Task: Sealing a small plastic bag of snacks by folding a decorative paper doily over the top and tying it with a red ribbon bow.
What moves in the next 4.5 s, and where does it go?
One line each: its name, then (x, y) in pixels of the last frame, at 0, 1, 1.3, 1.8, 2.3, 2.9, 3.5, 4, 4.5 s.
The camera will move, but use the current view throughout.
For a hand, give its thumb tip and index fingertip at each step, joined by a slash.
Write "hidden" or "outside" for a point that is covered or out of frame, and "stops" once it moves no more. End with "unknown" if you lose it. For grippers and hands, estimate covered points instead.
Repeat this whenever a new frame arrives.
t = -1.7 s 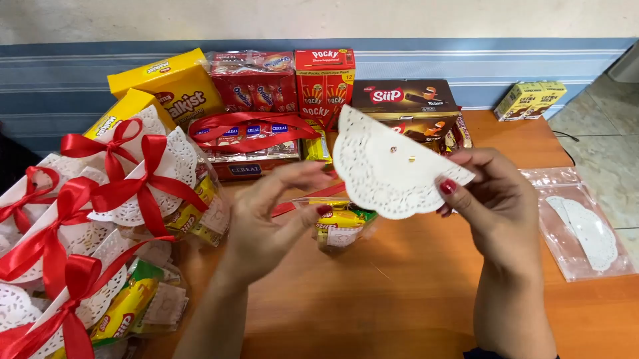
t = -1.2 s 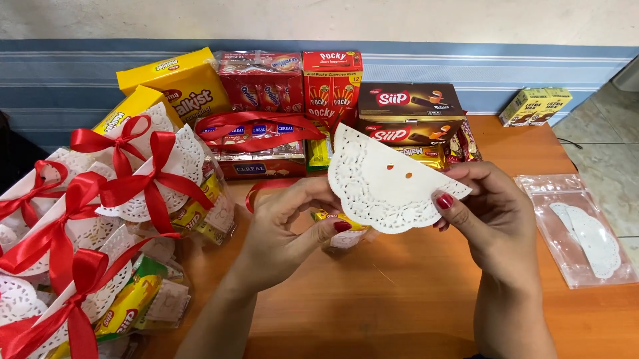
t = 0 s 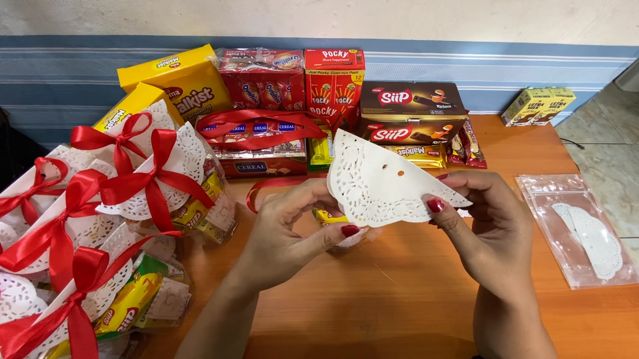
white paper doily: (387, 185) (378, 226) (387, 217) (384, 193) (356, 221) (356, 208) (356, 197) stops
left hand: (350, 227)/(349, 192) (326, 203)/(332, 199) (312, 195)/(337, 195) (323, 202)/(337, 203) (306, 212)/(326, 189) (283, 203)/(315, 186) (324, 195)/(343, 188) (330, 190)/(345, 176) (336, 187)/(348, 172)
right hand: (432, 207)/(446, 184) (406, 287)/(412, 188) (444, 210)/(429, 195) (443, 207)/(434, 197) (417, 208)/(390, 207) (413, 214)/(395, 212) (391, 201)/(385, 189) (392, 191)/(376, 177) (398, 185)/(380, 169)

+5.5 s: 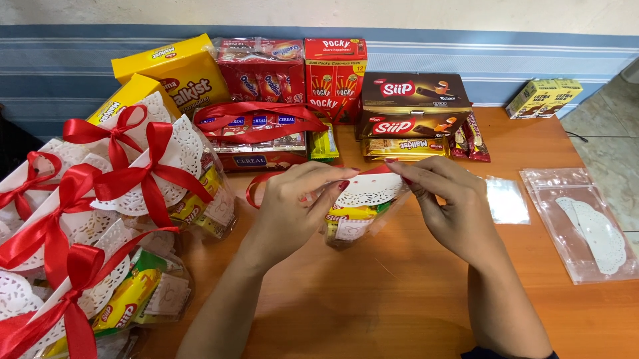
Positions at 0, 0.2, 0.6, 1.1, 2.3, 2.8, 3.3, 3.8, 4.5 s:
red satin ribbon: (256, 184) (256, 184) (256, 184) (256, 184) (303, 165) (305, 143) (348, 146) (391, 151) (394, 140)
left hand: (338, 187)/(354, 172) (339, 187)/(356, 173) (339, 187)/(357, 174) (344, 188)/(353, 164) (264, 179)/(264, 181) (269, 137)/(269, 124) (321, 129)/(330, 113) (334, 139)/(341, 115) (349, 167)/(352, 155)
right hand: (412, 176)/(391, 166) (412, 176)/(393, 166) (412, 176)/(392, 168) (402, 186)/(390, 173) (460, 174)/(456, 160) (410, 190)/(407, 169) (362, 182)/(353, 165) (416, 138)/(420, 133) (431, 139)/(436, 133)

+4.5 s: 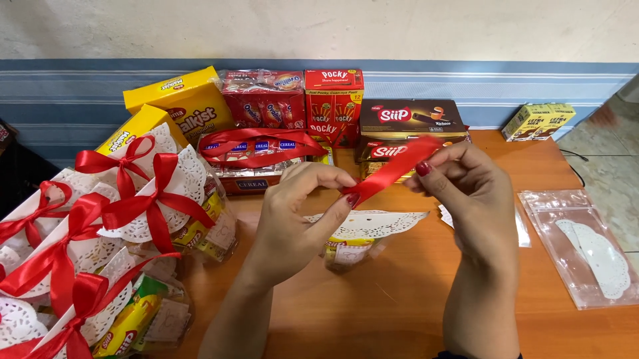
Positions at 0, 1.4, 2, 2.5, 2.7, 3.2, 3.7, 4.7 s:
red satin ribbon: (389, 173) (359, 191) (357, 189) (357, 189) (357, 189) (356, 191) (358, 198) (356, 207)
left hand: (346, 199)/(349, 187) (344, 233)/(347, 209) (343, 211)/(347, 206) (344, 212)/(348, 207) (344, 214)/(348, 209) (341, 215)/(348, 209) (343, 218)/(344, 212) (341, 218)/(343, 208)
right hand: (425, 170)/(430, 165) (394, 214)/(382, 214) (385, 215)/(377, 217) (386, 216)/(377, 216) (387, 217)/(377, 217) (406, 176)/(400, 175) (364, 208)/(355, 204) (361, 214)/(355, 214)

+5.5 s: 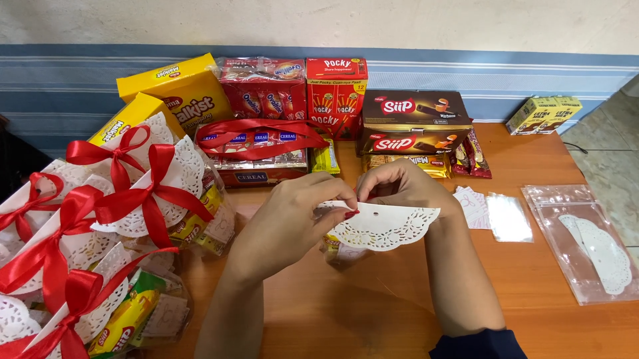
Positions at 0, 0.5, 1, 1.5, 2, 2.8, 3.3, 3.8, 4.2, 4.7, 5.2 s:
white paper doily: (382, 225) (383, 224) (376, 223) (357, 213) (371, 223) (392, 222) (392, 225) (392, 228) (391, 223) stops
small clear bag of snacks: (346, 250) (348, 251) (352, 250) (374, 239) (358, 247) (367, 245) (364, 248) (364, 250) (370, 247) (363, 248) (363, 248)
red satin ribbon: (359, 204) (356, 197) (361, 189) (359, 200) (361, 244) (364, 196) (391, 188) (432, 176) (425, 134) (454, 122) (459, 175)
left hand: (346, 211)/(353, 207) (351, 209)/(351, 212) (348, 202)/(350, 212) (361, 265)/(352, 274) (350, 222)/(348, 204) (360, 224)/(367, 223) (363, 224)/(361, 233) (362, 228)/(363, 230) (361, 227)/(363, 228) (397, 236)/(393, 207) (398, 247)/(405, 221)
right hand: (365, 208)/(359, 205) (361, 206)/(358, 202) (397, 216)/(381, 195) (376, 210)/(365, 204) (382, 210)/(369, 199) (369, 185)/(360, 188) (431, 156)/(425, 149) (507, 135)/(511, 139) (498, 140)/(489, 125) (497, 206)/(489, 139) (477, 199)/(488, 122)

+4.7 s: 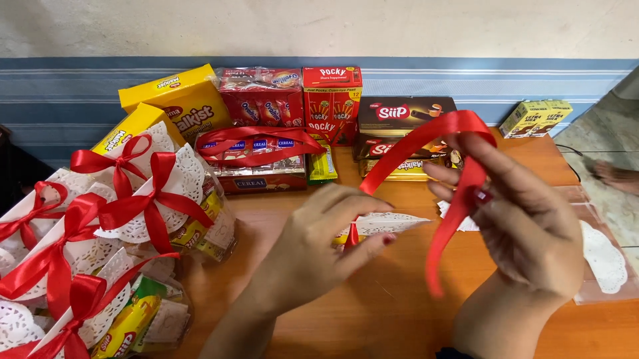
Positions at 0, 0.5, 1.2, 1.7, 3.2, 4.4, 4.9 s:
small clear bag of snacks: (347, 242) (347, 242) (347, 242) (367, 249) (362, 243) (355, 256) (357, 256)
red satin ribbon: (439, 127) (443, 176) (401, 198) (379, 206) (345, 252) (342, 258) (343, 257)
left hand: (388, 236)/(384, 208) (389, 246)/(395, 221) (343, 211)/(361, 199) (371, 211)/(374, 211) (356, 215)/(361, 220) stops
right hand: (484, 206)/(475, 142) (464, 199)/(471, 126) (441, 152)/(420, 165) (371, 230)/(376, 184) (390, 190)/(384, 188) (377, 210)/(371, 211) (378, 214)/(374, 218)

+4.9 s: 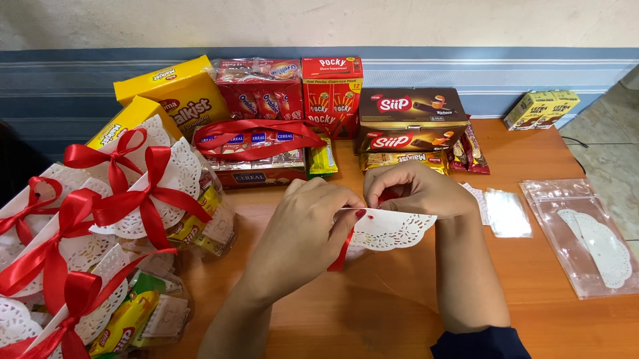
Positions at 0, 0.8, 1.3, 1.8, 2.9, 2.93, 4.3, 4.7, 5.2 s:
white paper doily: (384, 228) (385, 232) (388, 231) (379, 220) (346, 222) (347, 222) (370, 235) stops
small clear bag of snacks: (354, 253) (352, 256) (355, 255) (375, 242) (368, 245) (368, 245) (358, 247) stops
red satin ribbon: (341, 253) (374, 207) (368, 218) (373, 229) (357, 232) (357, 232) (362, 268) (348, 269) (347, 265)
left hand: (354, 210)/(359, 215) (354, 212)/(362, 216) (370, 211)/(362, 213) (370, 232)/(362, 237) (359, 243)/(367, 238) (359, 244)/(365, 240) (354, 251)/(351, 245) (349, 303)/(352, 299) (361, 311)/(342, 269)
right hand: (378, 208)/(374, 213) (374, 210)/(372, 207) (377, 211)/(369, 203) (378, 220)/(361, 208) (386, 211)/(364, 202) (385, 210)/(365, 201) (389, 213)/(377, 187) (380, 296)/(356, 255) (371, 291)/(357, 282)

